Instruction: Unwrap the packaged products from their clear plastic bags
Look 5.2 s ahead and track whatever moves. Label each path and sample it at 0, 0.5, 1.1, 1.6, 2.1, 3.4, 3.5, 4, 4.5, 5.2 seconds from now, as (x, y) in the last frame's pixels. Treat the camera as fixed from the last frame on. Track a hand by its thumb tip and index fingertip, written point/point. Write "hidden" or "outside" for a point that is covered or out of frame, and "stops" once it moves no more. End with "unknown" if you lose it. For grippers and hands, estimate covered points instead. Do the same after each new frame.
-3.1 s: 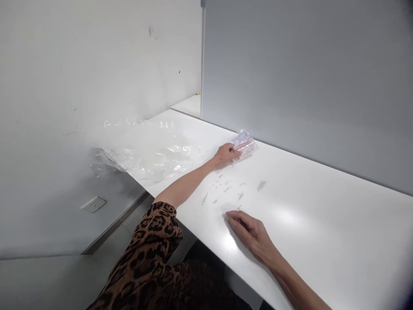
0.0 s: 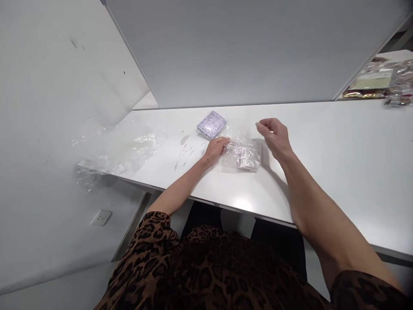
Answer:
purple sachets: (212, 125) (212, 125) (212, 125) (212, 125) (212, 125) (212, 125) (212, 125) (212, 125) (213, 126) (228, 130)
small red and white box: (248, 160) (238, 157) (245, 153) (248, 153) (261, 138) (251, 149) stops
small red and white box: hidden (239, 153) (246, 148) (248, 148) (264, 135) (265, 135) (264, 133) (272, 133) stops
clear plastic bag: (241, 150) (233, 150) (240, 160) (244, 156) (242, 153) (181, 130) (153, 124) (127, 143) hidden hidden
clear plastic wrap: (212, 125) (212, 125) (212, 125) (212, 125) (212, 125) (212, 125) (212, 125) (212, 125) (213, 126) (233, 130)
left hand: (231, 139)/(229, 145) (221, 137)/(221, 141) (222, 128)/(222, 136) (220, 126)/(221, 133) (221, 126)/(224, 130) (117, 121)/(129, 123) (98, 130)/(110, 129) (103, 149)/(83, 148) (216, 137)/(205, 121) (221, 125)/(228, 126)
right hand: (256, 125)/(259, 127) (250, 147)/(253, 151) (246, 142)/(254, 125) (253, 146)/(260, 122) (260, 141)/(267, 123) (261, 139)/(261, 134) (260, 140)/(260, 135) (254, 143)/(255, 140) (252, 143)/(251, 141) (241, 138)/(244, 124)

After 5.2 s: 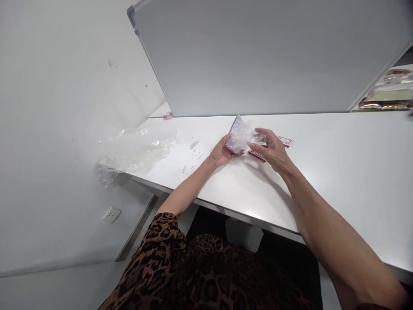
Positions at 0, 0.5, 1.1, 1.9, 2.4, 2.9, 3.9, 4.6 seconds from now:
purple sachets: (236, 136) (225, 136) (236, 143) (238, 139) (242, 136) (237, 144) (241, 134) (230, 131)
clear plastic wrap: (241, 136) (222, 154) (225, 162) (234, 146) (235, 151) (235, 158) (247, 170) (266, 157)
left hand: (230, 131)/(236, 132) (214, 128)/(235, 133) (227, 132)/(247, 141) (226, 135)/(243, 136) (229, 139)/(241, 137) (233, 136)/(243, 139) (235, 138)/(243, 139) (224, 139)/(227, 134)
right hand: (248, 143)/(252, 131) (239, 151)/(234, 151) (249, 145)/(245, 149) (254, 134)/(254, 138) (257, 133)/(264, 139) (257, 128)/(265, 137) (255, 133)/(264, 137) (307, 116)/(310, 121)

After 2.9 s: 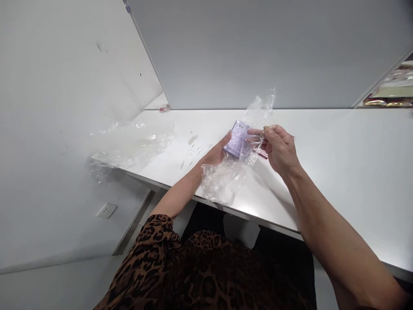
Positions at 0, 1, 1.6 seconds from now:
purple sachets: (239, 140) (245, 129) (232, 126)
clear plastic wrap: (236, 155) (250, 168) (269, 154)
left hand: (234, 131)/(244, 135) (237, 134)/(244, 135) (224, 135)/(228, 130)
right hand: (262, 123)/(269, 133) (259, 129)/(268, 134) (315, 111)/(319, 117)

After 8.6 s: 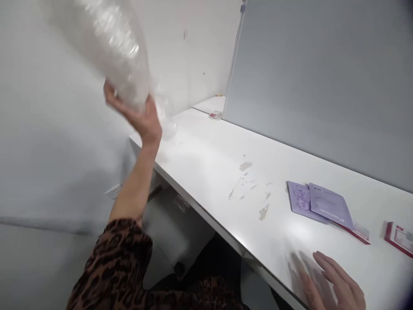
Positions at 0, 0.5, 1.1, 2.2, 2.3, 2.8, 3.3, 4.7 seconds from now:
purple sachets: (321, 204) (321, 204) (321, 204) (336, 198) (335, 202) (325, 200) (317, 193) (331, 213)
small red and white box: (358, 233) (358, 233) (358, 233) (335, 214) (337, 216) (340, 228) (355, 225) hidden
small red and white box: (400, 239) (400, 239) (400, 239) (353, 216) (355, 218) (363, 230) (367, 224) hidden
pile of clear plastic bags: (113, 47) (214, 91) stops
left hand: (154, 89)/(114, 72) (227, 148)/(227, 141) (265, 174)/(268, 172) (340, 210)/(311, 177) (339, 210)/(311, 174) (325, 200)/(314, 188) (315, 192)/(305, 181) (316, 197)/(319, 195)

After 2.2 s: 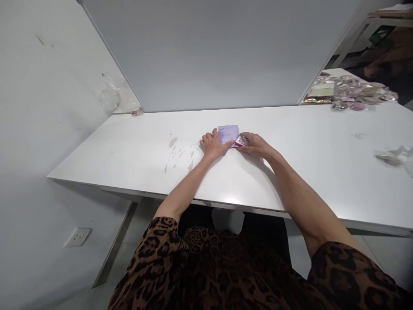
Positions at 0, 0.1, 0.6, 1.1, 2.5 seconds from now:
purple sachets: (227, 135) (228, 137) (219, 140) (216, 138) (228, 145)
left hand: (232, 141)/(214, 129) (233, 141)/(214, 127) (220, 140)/(215, 136) (216, 138)/(210, 134) (219, 140)/(220, 138)
right hand: (239, 148)/(239, 136) (240, 149)/(241, 136) (242, 157)/(246, 147) (243, 149)/(246, 140) unknown

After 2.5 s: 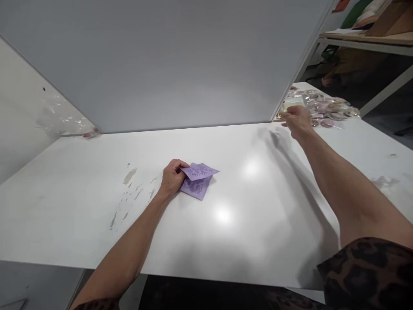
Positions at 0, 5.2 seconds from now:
left hand: (188, 173)/(189, 170) (101, 137)/(74, 131)

